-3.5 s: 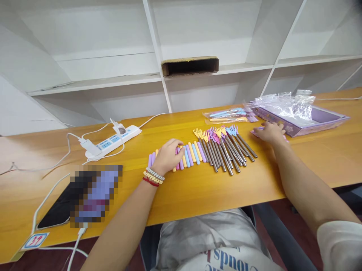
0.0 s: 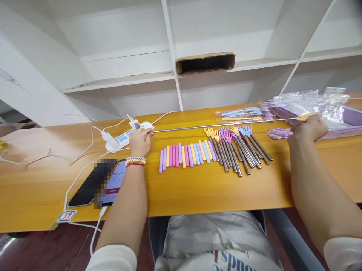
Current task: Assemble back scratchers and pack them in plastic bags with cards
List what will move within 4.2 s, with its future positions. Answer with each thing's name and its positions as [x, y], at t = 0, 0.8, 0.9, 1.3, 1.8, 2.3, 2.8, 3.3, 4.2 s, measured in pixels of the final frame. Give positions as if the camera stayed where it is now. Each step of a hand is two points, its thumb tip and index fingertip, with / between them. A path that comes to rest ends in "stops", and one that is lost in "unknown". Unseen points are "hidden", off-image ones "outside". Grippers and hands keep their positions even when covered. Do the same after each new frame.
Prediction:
telescopic back scratcher with yellow claw: [227, 125] [212, 134] [211, 136] [208, 136] [235, 129] [236, 128] [239, 126] [237, 127] [233, 131]
yellow handle grip: [202, 151] [202, 151] [202, 151] [202, 151] [202, 151] [203, 152] [192, 141] [196, 145] [193, 147]
left hand: [152, 132]/[153, 132] [195, 142]/[194, 144] [197, 143]/[197, 145] [194, 141]/[193, 141] [204, 165]/[198, 137] [207, 163]/[206, 140] [192, 144]/[195, 132] [201, 147]/[200, 140] [202, 147]/[201, 144]
right hand: [323, 111]/[305, 116] [236, 121]/[233, 134] [228, 126]/[226, 140] [218, 137]/[218, 140] [238, 118]/[232, 127] [238, 118]/[232, 129] [238, 117]/[233, 127] [240, 117]/[232, 127] [230, 132]/[227, 132]

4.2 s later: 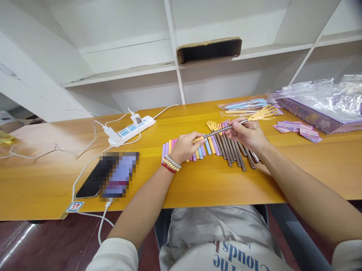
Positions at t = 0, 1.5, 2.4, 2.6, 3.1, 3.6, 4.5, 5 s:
telescopic back scratcher with yellow claw: [238, 123] [220, 137] [218, 141] [217, 142] [216, 143] [209, 133] [227, 117] [231, 117]
yellow handle grip: [195, 141] [186, 138] [198, 142] [198, 142] [201, 143] [194, 137] [148, 125] [157, 126]
left hand: [204, 141]/[203, 138] [191, 141]/[188, 139] [202, 144]/[199, 146] [203, 145]/[201, 143] [205, 147]/[203, 144] [199, 138]/[197, 135] [151, 126]/[152, 122] [161, 127]/[163, 125]
right hand: [234, 124]/[231, 125] [230, 138]/[229, 138] [220, 143]/[222, 146] [219, 143]/[222, 146] [221, 141]/[222, 142] [225, 127]/[225, 125] [305, 107]/[316, 106] [305, 103]/[315, 106]

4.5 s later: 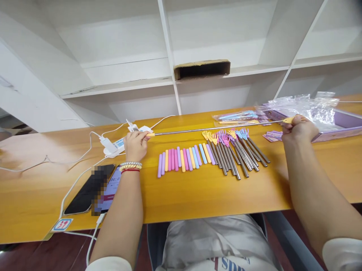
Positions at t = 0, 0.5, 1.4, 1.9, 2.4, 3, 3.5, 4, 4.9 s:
telescopic back scratcher with yellow claw: [221, 128] [225, 127] [206, 139] [216, 126] [219, 128] [205, 138] [213, 138] [221, 139] [282, 113]
yellow handle grip: [145, 135] [154, 137] [190, 143] [157, 137] [135, 142] [186, 142] [200, 144] [209, 149] [278, 133]
left hand: [149, 136]/[150, 133] [159, 138]/[160, 135] [193, 143]/[192, 143] [154, 134]/[152, 142] [132, 136]/[133, 147] [183, 135]/[179, 146] [200, 149]/[201, 144] [207, 156]/[208, 148] [193, 151]/[191, 147]
right hand: [289, 119]/[297, 118] [289, 116]/[296, 118] [220, 131]/[220, 139] [283, 107]/[282, 117] unknown

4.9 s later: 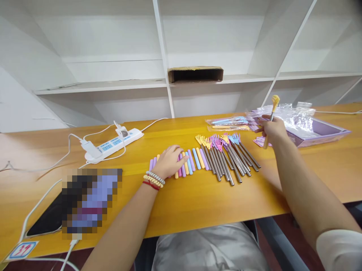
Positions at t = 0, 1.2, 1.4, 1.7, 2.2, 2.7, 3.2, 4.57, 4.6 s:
telescopic back scratcher with yellow claw: [271, 120] [259, 118] [264, 110] [260, 107] [222, 152] [216, 160] [224, 153] [209, 156] [209, 156]
yellow handle grip: [267, 139] [258, 129] [261, 124] [256, 127] hidden hidden hidden hidden hidden
clear plastic bag: hidden hidden [259, 116] [240, 109] [199, 145] [180, 145] [192, 148] [174, 141] [174, 141]
left hand: [187, 156]/[184, 152] [184, 153]/[182, 148] [184, 152]/[183, 147] [188, 152]/[188, 146] [196, 156]/[185, 134] [184, 145]/[166, 130] [192, 149]/[177, 143] [183, 143]/[180, 144] [183, 143]/[180, 144]
right hand: [257, 123]/[259, 118] [255, 119]/[257, 115] [257, 115]/[257, 111] [247, 108]/[244, 114] [208, 156]/[204, 151] [204, 161]/[203, 145] [207, 152]/[208, 150] [206, 158]/[209, 163] [206, 158]/[209, 163]

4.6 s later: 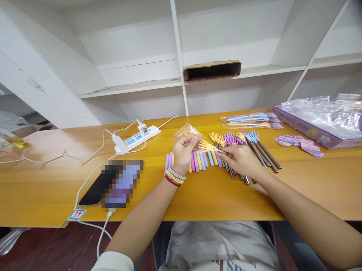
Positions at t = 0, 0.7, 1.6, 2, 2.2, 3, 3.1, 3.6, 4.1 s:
telescopic back scratcher with yellow claw: [223, 152] [223, 152] [199, 144] [202, 144] [197, 142] [198, 138] [198, 139] [203, 137] [194, 136]
yellow handle grip: hidden hidden [213, 152] [216, 153] [211, 149] [208, 153] [208, 152] [209, 152] [201, 147]
clear plastic bag: [188, 136] [198, 140] [180, 136] [187, 137] [188, 136] [196, 135] [196, 137] [201, 135] [197, 141]
left hand: [197, 138]/[194, 140] [210, 146]/[206, 144] [197, 138]/[199, 139] [207, 144]/[209, 149] [203, 143]/[205, 146] [218, 156]/[218, 160] [218, 157]/[218, 160] [221, 161]/[220, 163] [210, 151]/[211, 157]
right hand: [220, 154]/[222, 159] [221, 153]/[218, 147] [220, 159]/[219, 156] [220, 160]/[220, 156] [219, 163]/[217, 152] [218, 166]/[217, 155] [218, 166]/[216, 155] [217, 168]/[215, 155] [219, 181]/[212, 163]

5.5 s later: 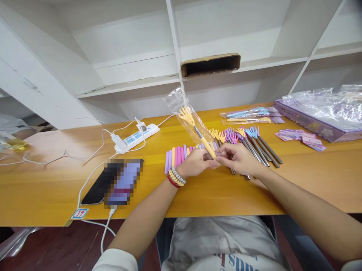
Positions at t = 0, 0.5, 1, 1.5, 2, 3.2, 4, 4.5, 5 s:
telescopic back scratcher with yellow claw: [199, 134] [203, 130] [210, 131] [213, 135] [215, 135] [215, 135] [215, 134] [214, 134] [212, 135]
yellow handle grip: [209, 148] [210, 147] [213, 150] [215, 154] [217, 155] [216, 154] [216, 154] [215, 154] [215, 151]
clear plastic bag: [193, 126] [198, 119] [207, 121] [212, 125] [213, 125] [214, 124] [214, 123] [213, 124] [210, 129]
left hand: [221, 164]/[220, 159] [218, 159]/[219, 152] [216, 161]/[217, 159] [216, 164]/[217, 161] [216, 164]/[217, 161] [216, 164]/[217, 159] [217, 164]/[217, 160] [217, 164]/[216, 162] [215, 161]/[215, 165]
right hand: [218, 159]/[220, 158] [217, 157]/[221, 160] [217, 164]/[221, 163] [218, 165]/[220, 166] [219, 166]/[221, 166] [223, 165]/[220, 165] [224, 164]/[221, 165] [224, 164]/[220, 165] [216, 166]/[218, 163]

